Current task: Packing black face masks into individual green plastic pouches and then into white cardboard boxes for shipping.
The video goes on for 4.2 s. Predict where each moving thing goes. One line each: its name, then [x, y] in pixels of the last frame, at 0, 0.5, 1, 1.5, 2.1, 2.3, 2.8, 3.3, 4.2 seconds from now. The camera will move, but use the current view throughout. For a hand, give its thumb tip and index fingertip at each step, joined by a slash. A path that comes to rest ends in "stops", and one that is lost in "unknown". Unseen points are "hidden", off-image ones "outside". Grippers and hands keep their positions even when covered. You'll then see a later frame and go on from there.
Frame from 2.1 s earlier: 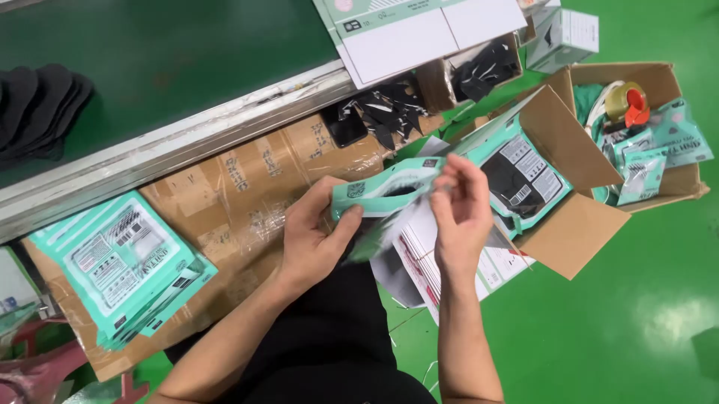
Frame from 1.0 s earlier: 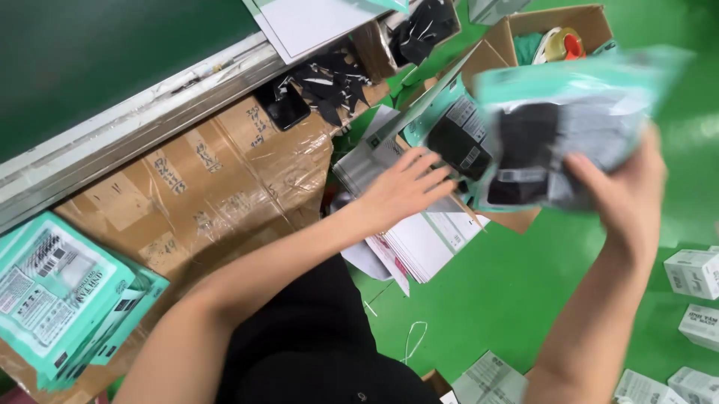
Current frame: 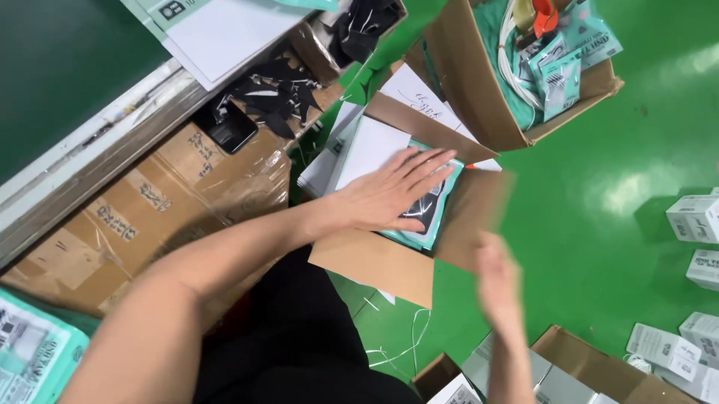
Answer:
green pouch of black masks: [427, 200] [375, 214] hidden hidden hidden hidden hidden hidden hidden
white cardboard box: [404, 196] [390, 194] [375, 192] [372, 179] [378, 194] [390, 190] [386, 190] [372, 199] [353, 188]
orange tape dispenser: [472, 166] [472, 166] [472, 166] [472, 166] [472, 166] [461, 169] [491, 187] [456, 212] [399, 194]
left hand: [422, 231]/[449, 166] [393, 197]/[403, 188] [360, 188]/[368, 139] [359, 172]/[365, 139] [359, 187]/[367, 144] [362, 184]/[374, 141] [357, 174]/[369, 137] [397, 182]/[382, 157] [354, 187]/[315, 111]
right hand: [485, 251]/[485, 235] [413, 165]/[422, 138] [418, 149]/[406, 123] [232, 139]/[221, 103] [386, 244]/[376, 224] [454, 193]/[466, 182] [533, 193]/[509, 185] [490, 219]/[475, 214] [431, 189]/[434, 197]

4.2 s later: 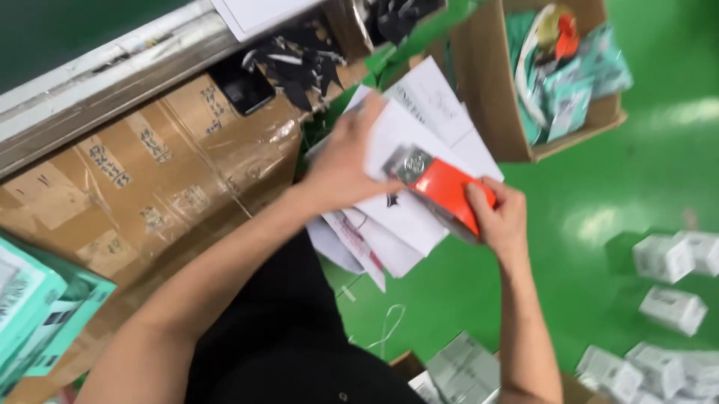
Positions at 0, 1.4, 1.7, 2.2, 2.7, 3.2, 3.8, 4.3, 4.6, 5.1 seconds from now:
orange tape dispenser: [443, 191] outside [469, 176] [489, 202] [537, 202] hidden hidden [617, 175] [556, 197] [489, 191]
white cardboard box: hidden [463, 166] [451, 156] [463, 98] [483, 172] [512, 146] [477, 168] [504, 176] [500, 186] [448, 193]
right hand: [471, 191]/[469, 199] [678, 140]/[659, 131] [492, 194]/[482, 176] [497, 206]/[490, 194] [576, 104]/[587, 80] [587, 154]/[602, 113] [520, 181]/[527, 177] [630, 193]/[601, 174] [594, 198]/[564, 200] [528, 187]/[519, 186]

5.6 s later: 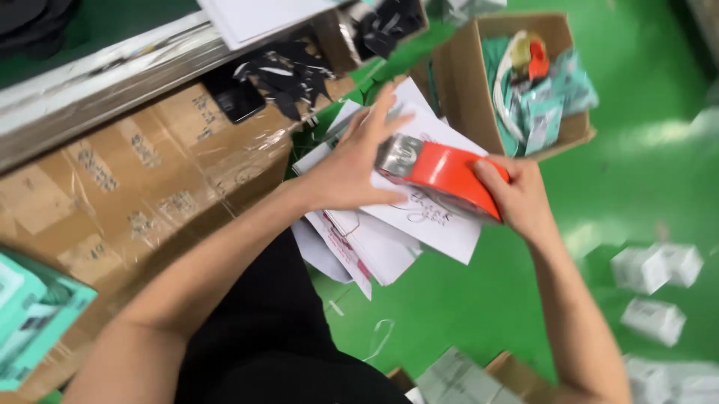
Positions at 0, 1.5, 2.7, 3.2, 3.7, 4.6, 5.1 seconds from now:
orange tape dispenser: [445, 175] hidden hidden hidden hidden [475, 219] [475, 219]
white cardboard box: [416, 185] [549, 151] [433, 178] stops
stack of black masks: [36, 25] [36, 25] [36, 25] outside outside [170, 159] [175, 191]
left hand: [397, 194]/[399, 103] [403, 130]/[422, 98] outside outside outside [98, 259]/outside [117, 261]/[52, 211]
right hand: [481, 169]/[474, 177] [547, 215]/[560, 184] unknown

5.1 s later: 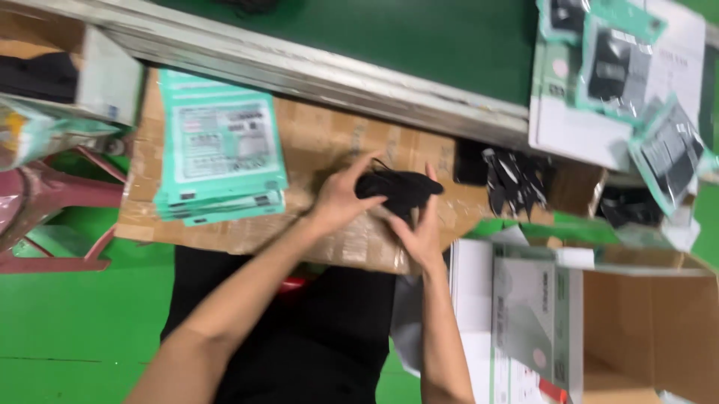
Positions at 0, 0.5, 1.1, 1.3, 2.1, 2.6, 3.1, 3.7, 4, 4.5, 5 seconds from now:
stack of black masks: [398, 189] [390, 179] [265, 226] [283, 232] [352, 167] [376, 238] hidden hidden hidden hidden hidden
green plastic mask pouch: [222, 140] [245, 147] [237, 163] [299, 183] [354, 162] [392, 233] [396, 232] [416, 198] stops
stack of black masks: outside outside outside outside outside outside outside [359, 5] [384, 211] [336, 220] [368, 195]
left hand: [386, 202]/[380, 148] [245, 195]/[245, 188] [204, 192]/[202, 183] [202, 239]/[192, 224] [340, 278]/[349, 277] [358, 209]/[365, 199] [383, 205]/[383, 192] [360, 9]/outside [327, 216]/[356, 179] [320, 245]/[302, 165] [267, 227]/[255, 185]
right hand: [385, 214]/[423, 166] [409, 184]/[413, 161] [280, 209]/[286, 207] [294, 214]/[309, 204] [369, 232]/[366, 225] [439, 239]/[462, 226] [426, 218]/[426, 214] [408, 176]/[431, 153] [369, 225]/[377, 195] [320, 235]/[362, 185] [371, 221]/[388, 199]

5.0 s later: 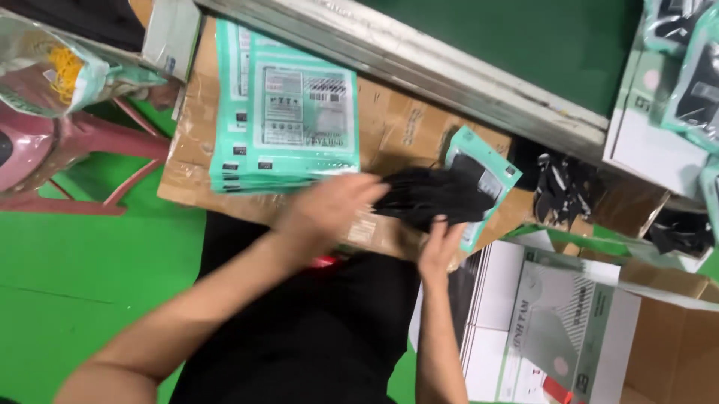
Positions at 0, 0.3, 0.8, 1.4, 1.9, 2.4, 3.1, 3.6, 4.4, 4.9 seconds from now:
white cardboard box: [618, 334] [618, 334] [618, 334] [618, 334] [618, 334] [618, 334] [618, 334] [618, 334] [618, 334] [623, 386]
green plastic mask pouch: [481, 182] [481, 182] [481, 182] [481, 182] [481, 182] [481, 182] [488, 199] [507, 221] [480, 243] outside
stack of black masks: [434, 196] [427, 201] [356, 202] [420, 224] [461, 165] [448, 250] hidden hidden hidden hidden
green plastic mask pouch: [303, 110] [314, 134] [325, 134] [406, 151] [445, 153] [455, 245] [461, 215] [438, 217] [441, 248] outside
green pouch of black masks: [676, 22] [676, 22] [676, 22] [676, 22] [676, 22] [676, 22] [676, 22] [715, 73] [597, 252] outside
left hand: [361, 221]/[365, 181] [317, 187]/[320, 181] [326, 174]/[332, 163] [402, 204]/[403, 192] [439, 261]/[444, 253] [452, 227]/[456, 218] [466, 196]/[447, 162] [462, 209]/[473, 187] [459, 271]/[470, 212] outside
right hand: [436, 222]/[455, 203] [446, 208]/[452, 189] [374, 195]/[375, 185] [433, 214]/[466, 197] [457, 232]/[451, 228] [506, 256]/[524, 249] [489, 226]/[503, 221] [638, 110]/outside [463, 279]/[500, 259] outside

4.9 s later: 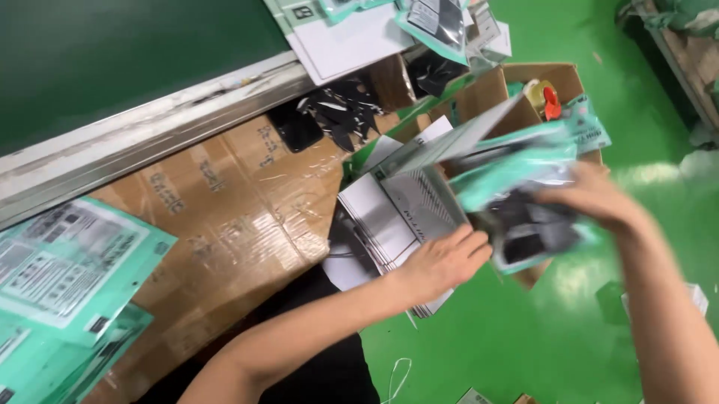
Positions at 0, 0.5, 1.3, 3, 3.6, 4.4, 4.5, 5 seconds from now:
white cardboard box: [472, 191] [393, 244] stops
green pouch of black masks: [354, 9] [354, 9] outside hidden hidden hidden hidden hidden
green pouch of black masks: [436, 22] [436, 22] outside hidden hidden hidden hidden hidden
stack of black masks: outside outside outside outside [252, 146] [312, 180] [325, 177] [303, 174]
green plastic mask pouch: [73, 264] [73, 264] [73, 264] [73, 264] [73, 264] [73, 264] [43, 253] [14, 257]
left hand: [463, 268]/[489, 245] [339, 45]/[318, 11] outside outside [100, 270]/[78, 245] [151, 267]/[144, 232] [133, 240]/[112, 216] [117, 224]/[95, 215]
right hand: [544, 194]/[543, 181] [487, 164]/[496, 159] outside unknown

